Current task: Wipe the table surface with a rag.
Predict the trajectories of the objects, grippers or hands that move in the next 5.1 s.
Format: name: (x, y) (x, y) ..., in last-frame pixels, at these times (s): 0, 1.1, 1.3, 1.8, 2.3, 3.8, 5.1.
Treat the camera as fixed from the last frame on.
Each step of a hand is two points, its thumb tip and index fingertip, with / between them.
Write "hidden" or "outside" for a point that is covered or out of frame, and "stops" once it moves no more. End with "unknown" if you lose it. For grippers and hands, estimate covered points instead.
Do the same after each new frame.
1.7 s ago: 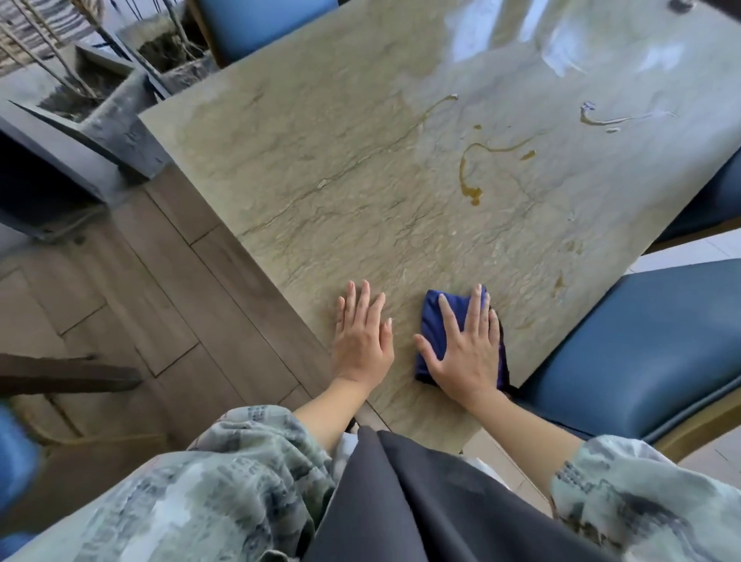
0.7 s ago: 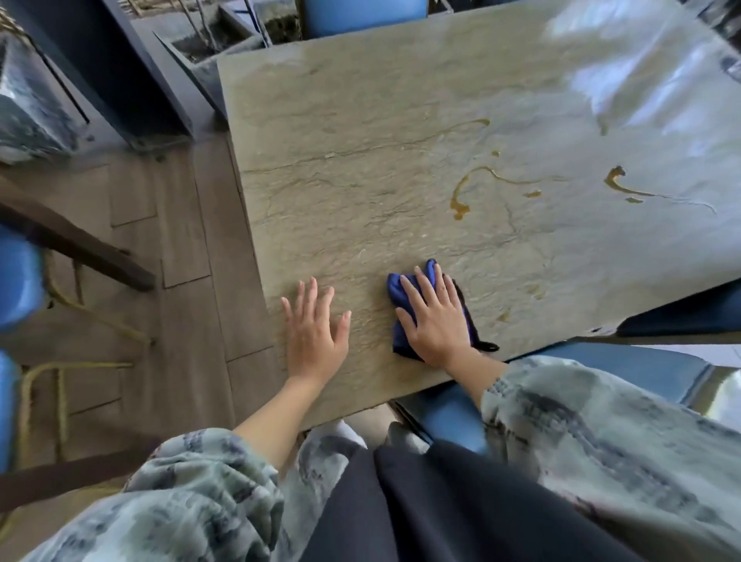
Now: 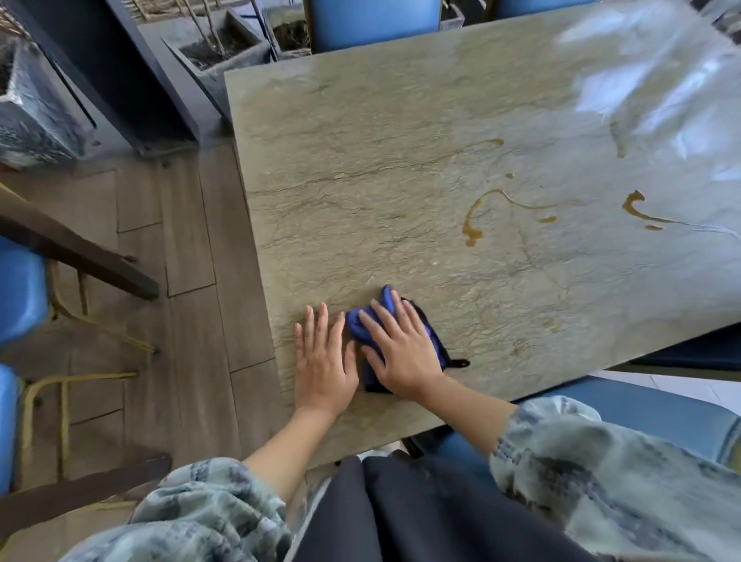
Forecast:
blue rag with black trim: (395, 341) (519, 328) (537, 328) (568, 283) (516, 296) (543, 163) (489, 201)
left hand: (349, 343)/(338, 315) (423, 333)/(407, 315) (443, 333)/(425, 314) (442, 319)/(419, 305) (437, 298)/(419, 287) (443, 262)/(421, 260) (422, 225)/(403, 215)
right hand: (364, 345)/(365, 311) (501, 342)/(480, 317) (514, 348)/(496, 318) (542, 268)/(556, 249) (493, 297)/(478, 283) (524, 157)/(521, 144) (474, 212)/(456, 197)

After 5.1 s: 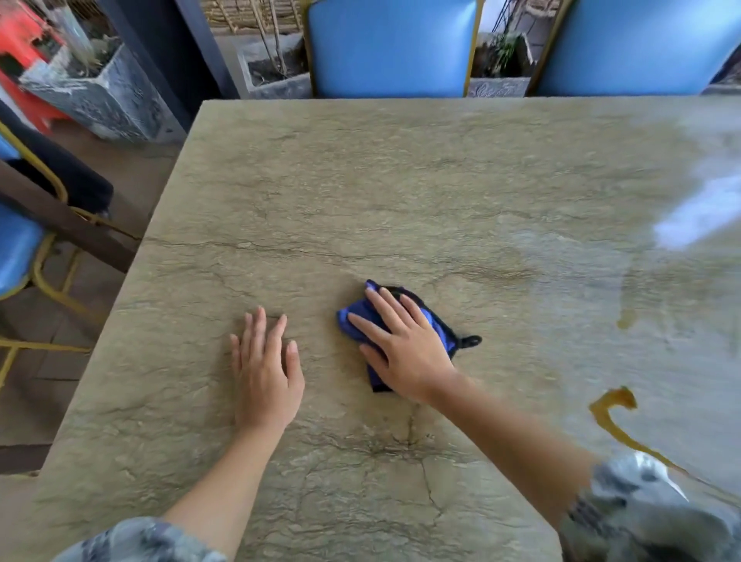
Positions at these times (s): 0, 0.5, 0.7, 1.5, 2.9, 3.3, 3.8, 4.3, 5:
blue rag with black trim: (396, 334) (429, 337) (419, 422) (547, 495) (595, 424) outside (568, 394) (627, 315) (529, 255)
left hand: (289, 342)/(282, 318) (292, 346)/(295, 329) (307, 352)/(306, 338) (453, 464)/(437, 414) (523, 479)/(500, 435) (527, 472)/(489, 434) (478, 384)/(467, 357) (489, 383)/(467, 354) (490, 381)/(462, 350)
right hand: (365, 345)/(357, 315) (394, 334)/(402, 302) (387, 427)/(384, 388) (524, 509)/(498, 467) (571, 449)/(547, 410) outside (534, 406)/(527, 368) (596, 318)/(592, 286) (498, 258)/(500, 230)

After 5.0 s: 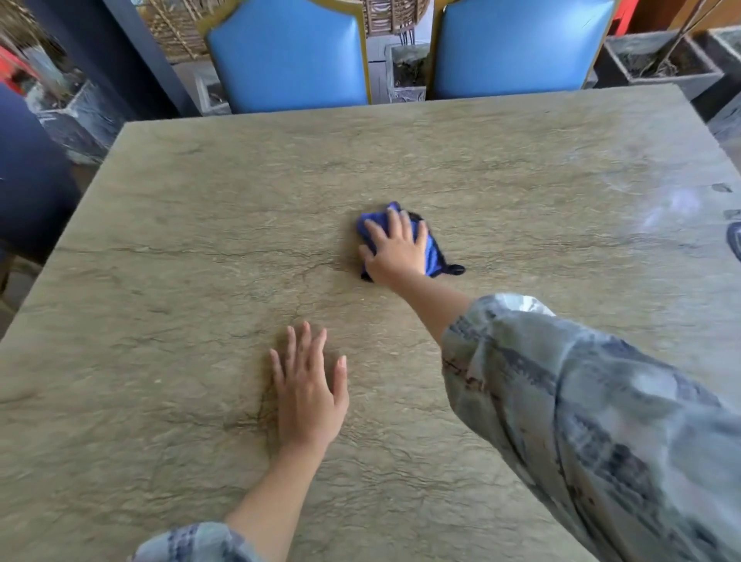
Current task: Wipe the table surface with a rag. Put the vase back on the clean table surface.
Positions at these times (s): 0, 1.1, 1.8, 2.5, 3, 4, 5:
blue rag with black trim: (396, 243) (491, 409) outside (661, 483) outside outside outside
left hand: (338, 358)/(321, 333) (365, 370)/(341, 347) (597, 464)/(559, 426) (571, 457)/(563, 426) (531, 514)/(512, 469) (498, 490)/(438, 446) outside
right hand: (363, 247)/(370, 222) (463, 421)/(464, 382) outside (680, 530)/(643, 479) outside outside/(730, 495) outside

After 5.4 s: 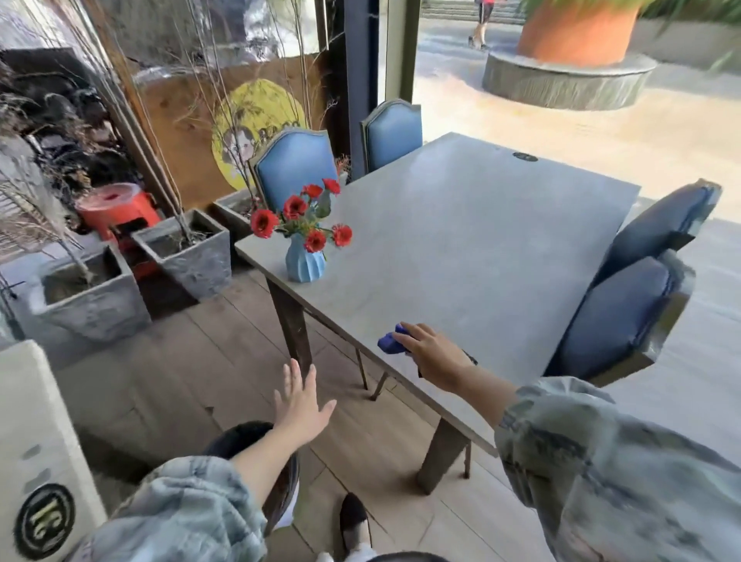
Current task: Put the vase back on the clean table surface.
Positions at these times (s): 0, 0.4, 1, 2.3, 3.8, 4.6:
blue rag with black trim: (411, 346) (384, 324) (381, 319) (381, 319) hidden hidden
light blue vase with red flowers: (304, 243) (304, 243) (304, 243) (259, 355) hidden outside
left hand: (333, 396)/(309, 362) (312, 321)/(293, 303) (289, 306)/(266, 292) (194, 452)/(119, 420) unknown
right hand: (419, 357)/(395, 334) (372, 340)/(361, 315) (291, 276)/(317, 254) (258, 433)/(285, 368) unknown

